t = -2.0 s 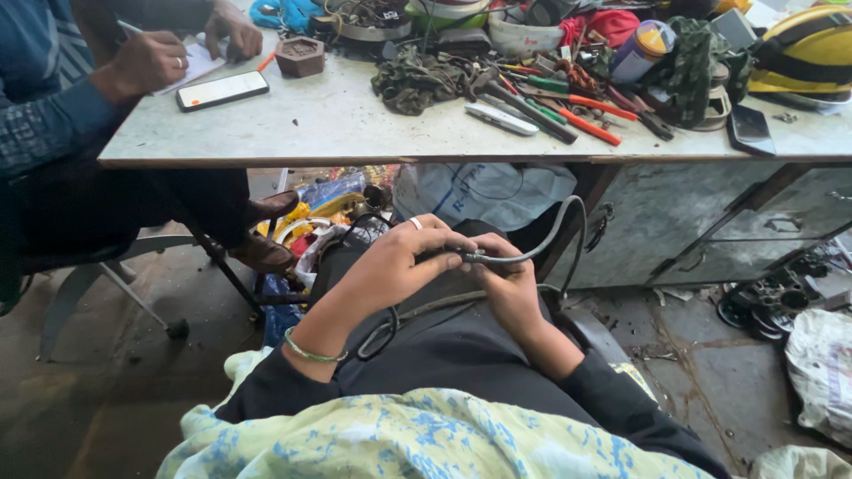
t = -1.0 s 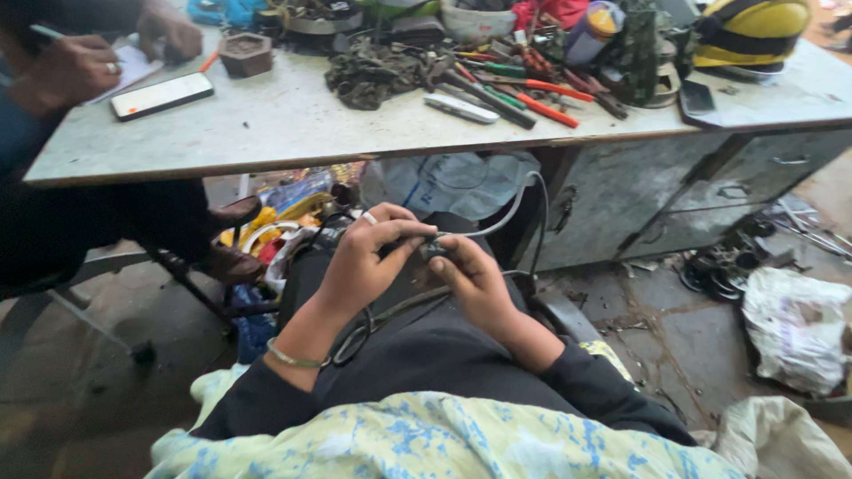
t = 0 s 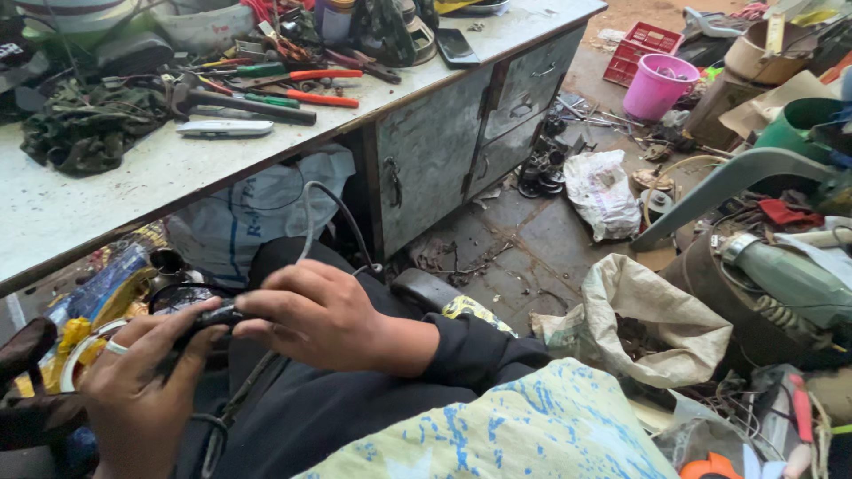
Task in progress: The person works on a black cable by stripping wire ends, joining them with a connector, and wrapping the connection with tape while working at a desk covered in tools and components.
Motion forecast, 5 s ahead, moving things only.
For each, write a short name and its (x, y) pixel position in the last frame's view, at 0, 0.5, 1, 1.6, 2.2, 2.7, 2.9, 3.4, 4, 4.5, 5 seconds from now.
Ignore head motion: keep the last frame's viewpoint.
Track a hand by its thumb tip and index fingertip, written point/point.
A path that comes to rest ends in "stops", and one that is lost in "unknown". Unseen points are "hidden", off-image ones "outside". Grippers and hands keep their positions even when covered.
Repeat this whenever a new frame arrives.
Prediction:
black and gray cable: (224, 311) (227, 314) (215, 312) (247, 330) (261, 314) (270, 333) (269, 336) (263, 324) (246, 291) (264, 296) (257, 300)
small black electrical tape roll: (226, 315) (234, 317) (222, 316) (252, 329) (273, 308) (275, 311) (274, 316) (291, 314) (267, 298) (291, 294) (292, 300)
left hand: (217, 327)/(204, 297) (228, 330)/(199, 309) (237, 330)/(207, 294) (248, 344)/(235, 323) (255, 327)/(247, 313) (255, 314)/(238, 308) (254, 312)/(240, 310) (250, 344)/(251, 321) (228, 313)/(229, 288) (250, 332)/(249, 293) (242, 333)/(246, 298)
right hand: (235, 336)/(237, 298) (258, 343)/(232, 307) (263, 317)/(229, 299) (269, 343)/(241, 315) (283, 316)/(278, 295) (281, 323)/(257, 279) (283, 343)/(265, 293) (291, 311)/(285, 294) (284, 308)/(263, 294) (302, 301)/(301, 290) (305, 308)/(293, 298)

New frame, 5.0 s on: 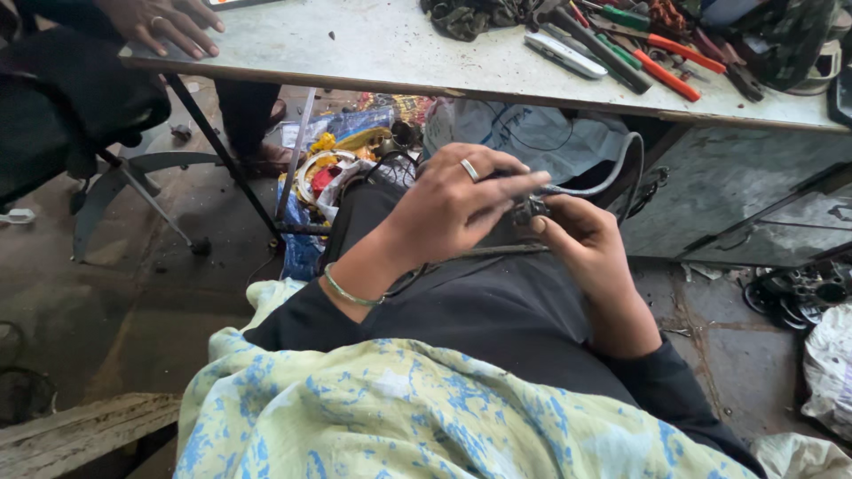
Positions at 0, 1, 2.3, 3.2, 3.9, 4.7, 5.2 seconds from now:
black and gray cable: (543, 188) (542, 187) (542, 210) (514, 201) (497, 168) (540, 203) (535, 183)
small black electrical tape roll: (531, 210) (534, 206) (544, 207) (516, 202) (519, 210) (521, 218) (511, 201)
left hand: (507, 205)/(542, 180) (514, 221)/(528, 195) (547, 234)/(542, 197) (509, 221)/(515, 179) (490, 180)/(500, 145) (504, 210)/(542, 180) (494, 196)/(530, 175)
right hand: (537, 224)/(532, 209) (544, 213)/(534, 209) (559, 221)/(549, 204) (523, 220)/(525, 196) (488, 233)/(496, 199) (518, 218)/(516, 198) (522, 216)/(510, 196)

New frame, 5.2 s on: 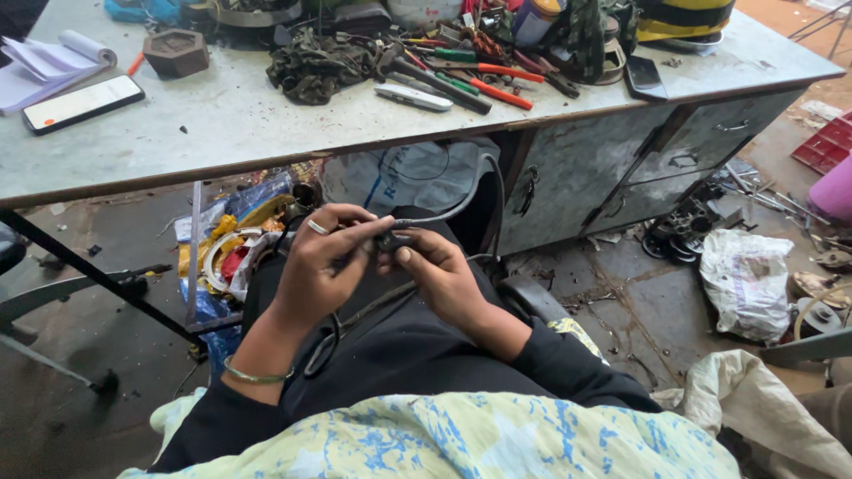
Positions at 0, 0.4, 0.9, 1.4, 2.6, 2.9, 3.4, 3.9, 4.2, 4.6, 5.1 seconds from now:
black and gray cable: (397, 224) (401, 237) (397, 246) (396, 241) (399, 260) (387, 253) (406, 251) (351, 212) (384, 230) (385, 241) (379, 232)
small black electrical tape roll: (391, 242) (397, 249) (401, 247) (401, 243) (402, 257) (390, 247) (410, 243) (387, 250) (374, 253) stops
left hand: (367, 245)/(388, 219) (388, 270)/(391, 237) (388, 261)/(384, 240) (391, 255)/(386, 233) (396, 267)/(390, 240) (387, 261)/(381, 224) (403, 271)/(402, 238) (352, 221)/(348, 207) (369, 240)/(371, 226) (380, 251)/(378, 231) (370, 242)/(376, 219)
right hand: (405, 253)/(389, 238) (405, 258)/(402, 258) (404, 273)/(397, 221) (403, 254)/(406, 228) (412, 272)/(405, 253) (397, 260)/(394, 241) (410, 250)/(413, 236) (379, 273)/(379, 248) (382, 257)/(372, 237) (386, 262)/(383, 229) (385, 260)/(379, 240)

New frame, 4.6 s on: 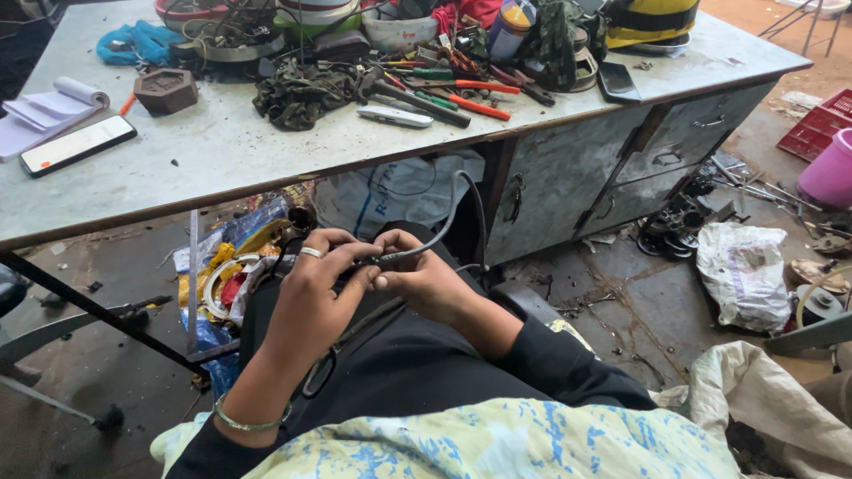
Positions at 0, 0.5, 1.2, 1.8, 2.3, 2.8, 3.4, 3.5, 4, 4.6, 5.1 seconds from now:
black and gray cable: (375, 259) (370, 251) (382, 248) (389, 262) (399, 272) (408, 284) (399, 275) (398, 277) (400, 282) (387, 276) (412, 295)
small black electrical tape roll: (374, 269) (371, 266) (387, 262) (391, 261) (416, 248) (420, 238) (402, 265) (401, 268) (401, 269) (387, 268) (411, 289)
left hand: (371, 269)/(369, 249) (362, 261)/(367, 238) (375, 286)/(377, 252) (382, 273)/(376, 261) (402, 285)/(396, 237) (405, 284)/(398, 261) (392, 279)/(396, 267) (394, 283)/(396, 263) (394, 286)/(389, 263) (390, 282)/(380, 264) (408, 310)/(398, 269)
right hand: (380, 279)/(375, 247) (378, 278)/(372, 258) (399, 260)/(391, 250) (398, 279)/(388, 237) (414, 255)/(426, 239) (431, 248)/(431, 224) (424, 282)/(405, 276) (424, 280)/(403, 276) (415, 278)/(400, 243) (402, 282)/(382, 267) (424, 307)/(404, 284)

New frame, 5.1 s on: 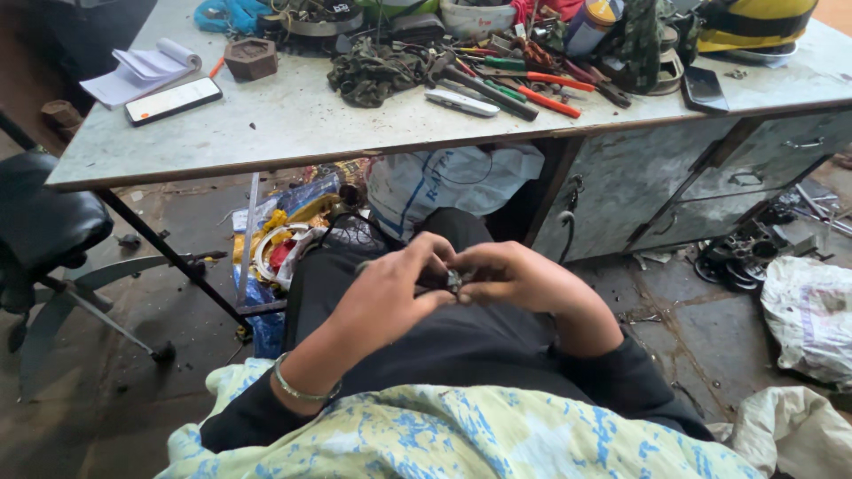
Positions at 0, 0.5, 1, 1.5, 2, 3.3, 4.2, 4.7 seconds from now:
black and gray cable: (455, 285) (427, 270) (425, 255) (434, 266) (417, 226) (444, 246) (454, 270) (447, 264)
small black electrical tape roll: (454, 278) (433, 265) (433, 245) (431, 245) (428, 245) (449, 248) (454, 267) (443, 256)
left hand: (450, 299)/(445, 256) (426, 285)/(410, 267) (425, 279)/(420, 255) (434, 276)/(440, 253) (400, 240)/(394, 227) (427, 258)/(430, 246) (450, 284)/(444, 263) (446, 280)/(441, 248)
right hand: (465, 298)/(447, 273) (436, 282)/(432, 257) (428, 254)/(448, 241) (447, 278)/(445, 267) (425, 274)/(437, 245) (453, 261)/(459, 243) (471, 282)/(465, 256) (457, 263)/(461, 251)

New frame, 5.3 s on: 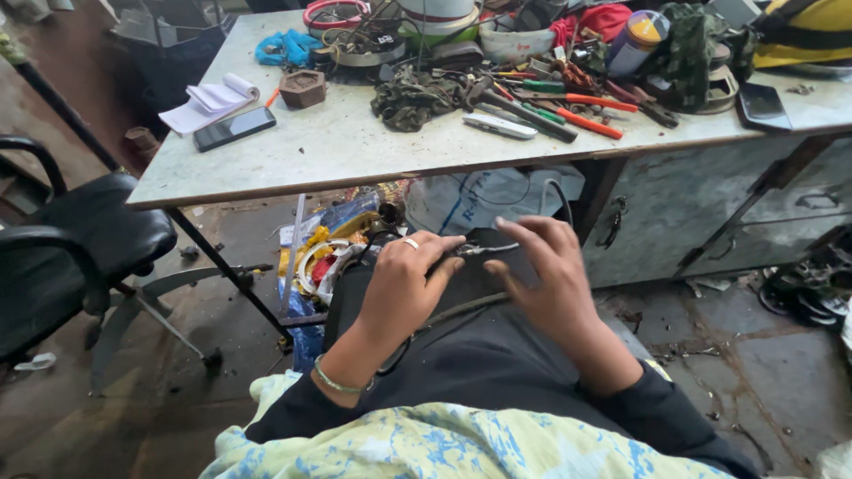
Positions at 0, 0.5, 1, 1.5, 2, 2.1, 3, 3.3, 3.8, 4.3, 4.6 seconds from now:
black and gray cable: (466, 250) (475, 257) (485, 257) (493, 255) (490, 259) (489, 265) (485, 281) (492, 294) (490, 286) (474, 255) (481, 252)
small black electrical tape roll: (472, 269) (471, 270) (477, 271) (490, 271) (488, 268) (484, 269) (486, 271) (498, 280) (487, 280) (478, 279) (479, 271)
left hand: (460, 263)/(461, 242) (458, 267)/(466, 254) (457, 267)/(469, 256) (468, 288)/(481, 256) (468, 277)/(476, 258) (468, 279)/(475, 259) (491, 295)/(482, 270) (491, 309)/(490, 274) (492, 297)/(485, 275) (466, 263)/(463, 258) (459, 270)/(467, 253)
right hand: (490, 269)/(502, 232) (479, 270)/(469, 264) (487, 283)/(477, 268) (497, 284)/(482, 268) (496, 279)/(503, 251) (495, 281)/(489, 241) (491, 282)/(494, 270) (500, 289)/(499, 275) (500, 289)/(500, 272) (481, 276)/(475, 266) (483, 276)/(479, 263)

